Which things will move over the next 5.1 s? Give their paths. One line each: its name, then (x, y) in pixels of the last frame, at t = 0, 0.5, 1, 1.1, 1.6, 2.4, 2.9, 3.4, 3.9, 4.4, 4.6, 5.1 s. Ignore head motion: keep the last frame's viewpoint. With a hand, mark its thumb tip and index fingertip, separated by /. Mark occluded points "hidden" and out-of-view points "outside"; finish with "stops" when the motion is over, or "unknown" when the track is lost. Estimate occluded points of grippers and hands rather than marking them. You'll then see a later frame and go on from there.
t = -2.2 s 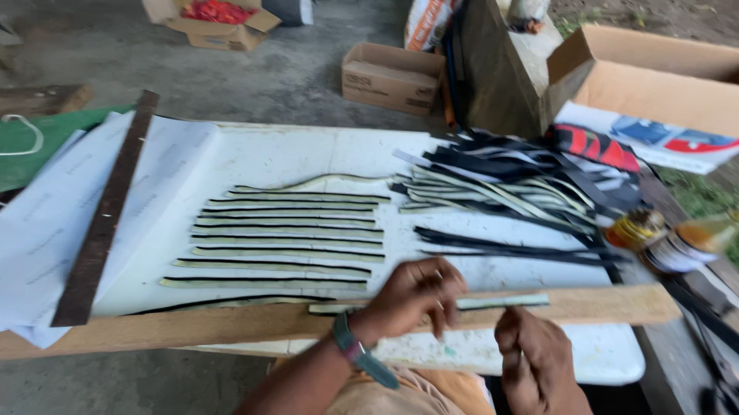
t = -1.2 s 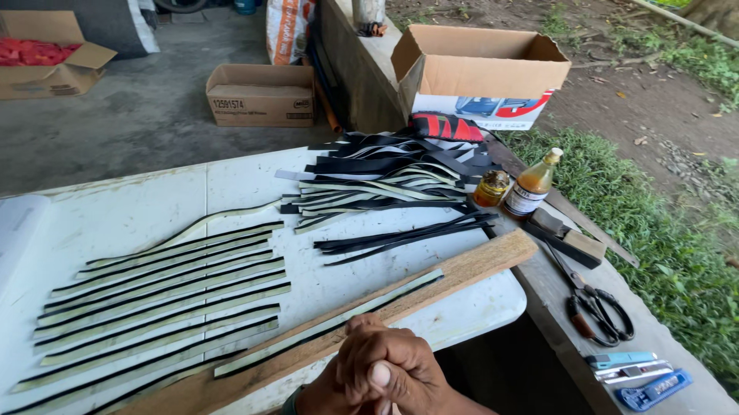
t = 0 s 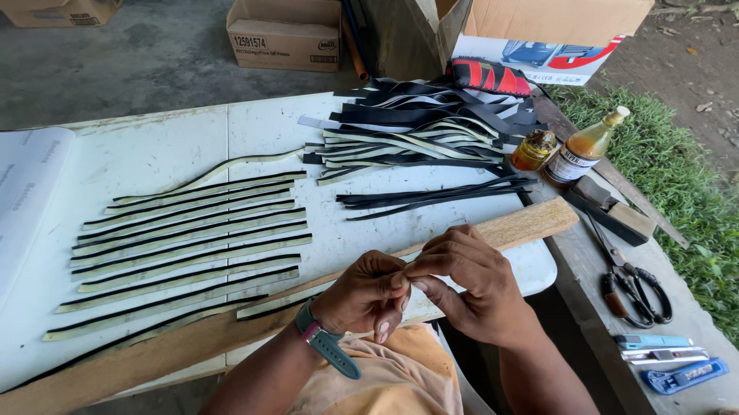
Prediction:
black and cream strip: (303, 297) (303, 297) (303, 297) (303, 297) (303, 297) (303, 297) (303, 297) (366, 265) (368, 262) (372, 265) (372, 265) (349, 273)
left hand: (399, 277)/(396, 303) (403, 273)/(403, 293) (403, 279)/(396, 298) (406, 287)/(395, 301) (409, 301)/(402, 308) (422, 272)/(425, 272) (455, 281)/(439, 281) (450, 237)/(457, 232) (453, 243)/(461, 236) (454, 248)/(453, 247) (451, 251)/(451, 248) (431, 253)/(436, 252)
right hand: (413, 282)/(414, 272) (428, 276)/(435, 273) (416, 287)/(425, 279) (420, 291)/(430, 288) (424, 304)/(430, 294) (531, 295)/(530, 306) (540, 269)/(570, 291) (518, 251)/(515, 245) (486, 210)/(504, 229) (473, 230)/(480, 225) (481, 231)/(481, 225) (494, 264)/(468, 230)

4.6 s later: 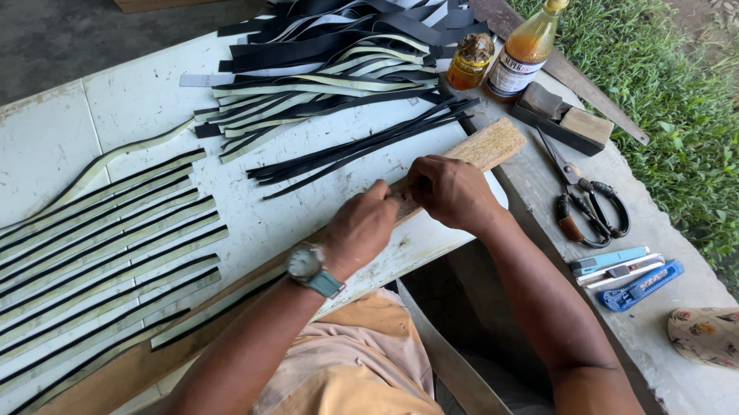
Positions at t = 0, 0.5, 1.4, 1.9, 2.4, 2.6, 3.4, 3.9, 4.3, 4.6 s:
black and cream strip: (275, 277) (233, 304) (194, 322) (163, 341) (280, 279) (260, 291) (240, 298) (212, 315) (197, 324) (202, 323)
left hand: (387, 218)/(387, 214) (360, 230)/(366, 227) (336, 249)/(347, 236) (321, 260)/(332, 246) (310, 266)/(318, 264) (293, 280)/(304, 269) (275, 284)/(282, 283) (253, 300)/(262, 289) (237, 312)/(248, 300) (230, 316)/(235, 314)
right hand: (416, 191)/(415, 183) (434, 228)/(399, 194) (415, 245)/(377, 211) (397, 260)/(358, 224) (371, 274)/(333, 239) (365, 278)/(328, 242) (354, 283)/(309, 252) (330, 296)/(288, 265) (320, 303)/(279, 278) (300, 318)/(258, 285)

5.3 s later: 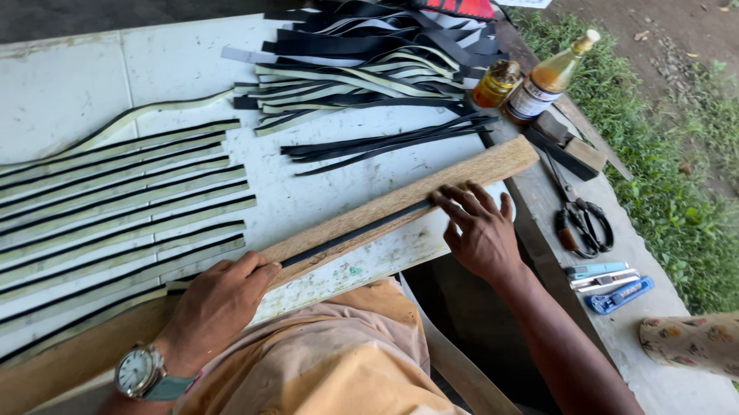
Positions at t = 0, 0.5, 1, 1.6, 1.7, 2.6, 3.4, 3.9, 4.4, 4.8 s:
black and cream strip: (312, 251) (322, 245) (415, 199) (390, 210) (390, 211) (410, 207) (411, 207) (409, 209) stops
left hand: (263, 286)/(273, 266) (278, 271)/(285, 255) (386, 211)/(387, 213) (361, 221)/(366, 220) (361, 223)/(363, 222) (319, 240)/(326, 234) (314, 245)/(321, 237) (280, 260)/(286, 259) (318, 274)/(307, 238) (307, 251)/(301, 246)
right hand: (450, 223)/(434, 192) (449, 201)/(442, 199) (444, 233)/(416, 200) (423, 244)/(397, 207) (419, 245)/(392, 207) (390, 252)/(364, 220) (377, 253)/(344, 222) (362, 261)/(335, 225) (352, 269)/(334, 230) (351, 273)/(338, 233)

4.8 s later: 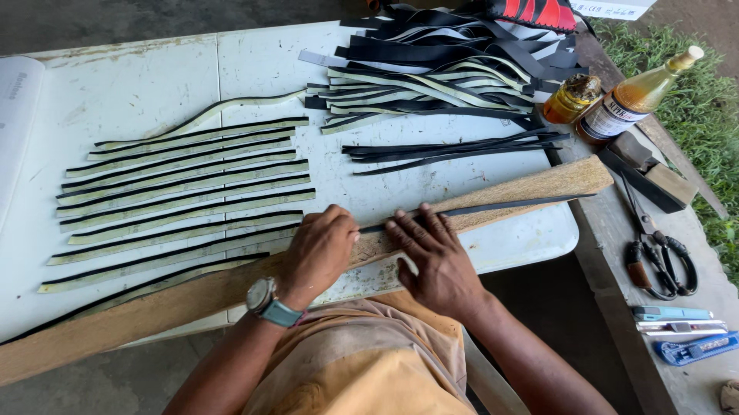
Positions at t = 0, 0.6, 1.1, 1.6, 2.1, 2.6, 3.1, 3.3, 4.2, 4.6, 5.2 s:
black and cream strip: (457, 211) (448, 218) (450, 212) (454, 218) (396, 231) (458, 201) (456, 146) (454, 146) (457, 140) (457, 140) hidden
black and cream strip: (206, 111) (206, 111) (206, 111) (206, 111) (206, 111) (206, 111) (206, 111) (206, 111) (203, 118) (249, 45) (163, 18)
black and cream strip: (199, 135) (199, 135) (199, 135) (199, 135) (199, 135) (199, 135) (199, 135) (199, 135) (199, 135) (199, 135) (240, 99)
left hand: (358, 236)/(353, 231) (356, 272)/(353, 239) (352, 276)/(348, 238) (368, 255)/(354, 230) (558, 197)/(541, 208) (401, 239)/(398, 255) (361, 156)/(350, 155) (359, 150)/(356, 146) (265, 97)/(271, 83) (235, 49)/(236, 46) outside
right hand: (397, 262)/(389, 222) (394, 271)/(381, 229) (502, 234)/(491, 193) (575, 199)/(576, 181) (579, 195)/(576, 184) (635, 112)/(631, 106) (555, 135)/(565, 122) (549, 138)/(564, 118) (346, 122)/(316, 93) (330, 127)/(310, 94) (304, 122)/(287, 90)

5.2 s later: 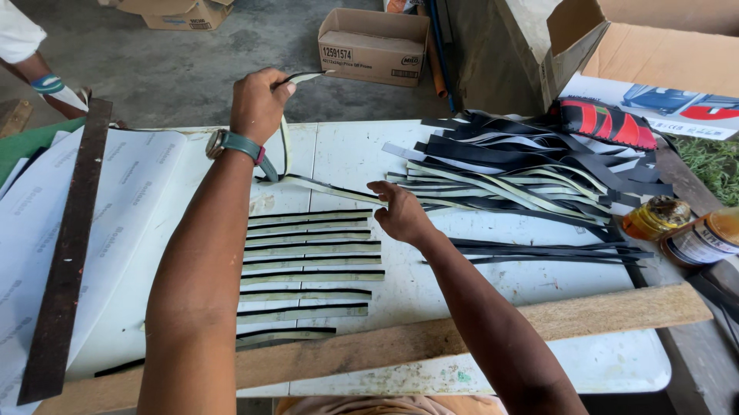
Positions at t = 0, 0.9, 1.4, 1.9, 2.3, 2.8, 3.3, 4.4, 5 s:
black and cream strip: (283, 124) (268, 88) (260, 68) (275, 36) (370, 124) (431, 315) (460, 323) (483, 325) (476, 321)
black and cream strip: (329, 188) (318, 196) (309, 201) stops
right hand: (382, 213)/(370, 184) (380, 226)/(369, 203) (377, 216)/(362, 197) (354, 192)/(363, 153) (407, 184)/(404, 154) (564, 317)/(551, 306) (585, 306)/(577, 283) (618, 319)/(615, 310) (612, 308)/(612, 290)

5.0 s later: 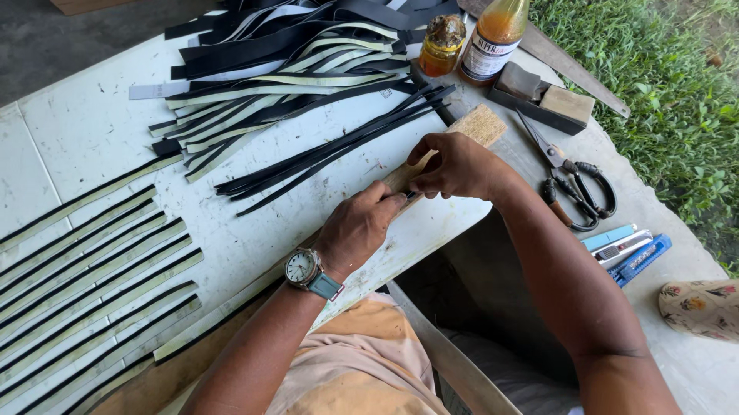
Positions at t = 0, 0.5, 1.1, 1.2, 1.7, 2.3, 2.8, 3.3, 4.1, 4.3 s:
black and cream strip: (275, 277) (270, 279) (268, 280) (269, 280) (243, 301) (243, 298) (220, 312) (221, 307) (228, 297) (340, 240)
left hand: (391, 209)/(402, 198) (389, 210)/(396, 199) (389, 209)/(398, 201) (389, 210)/(397, 203) (365, 221)/(377, 209) (363, 229)/(363, 228) (343, 241)/(352, 229) (339, 242)/(347, 234) (323, 255)/(331, 244) (317, 259)/(331, 245)
right hand: (412, 187)/(412, 167) (411, 191)/(412, 166) (408, 195)/(415, 170) (411, 195)/(415, 170) (440, 236)/(405, 191) (424, 238)/(382, 201) (417, 241)/(375, 208) (405, 250)/(365, 219) (398, 256)/(347, 228) (439, 221)/(402, 192)

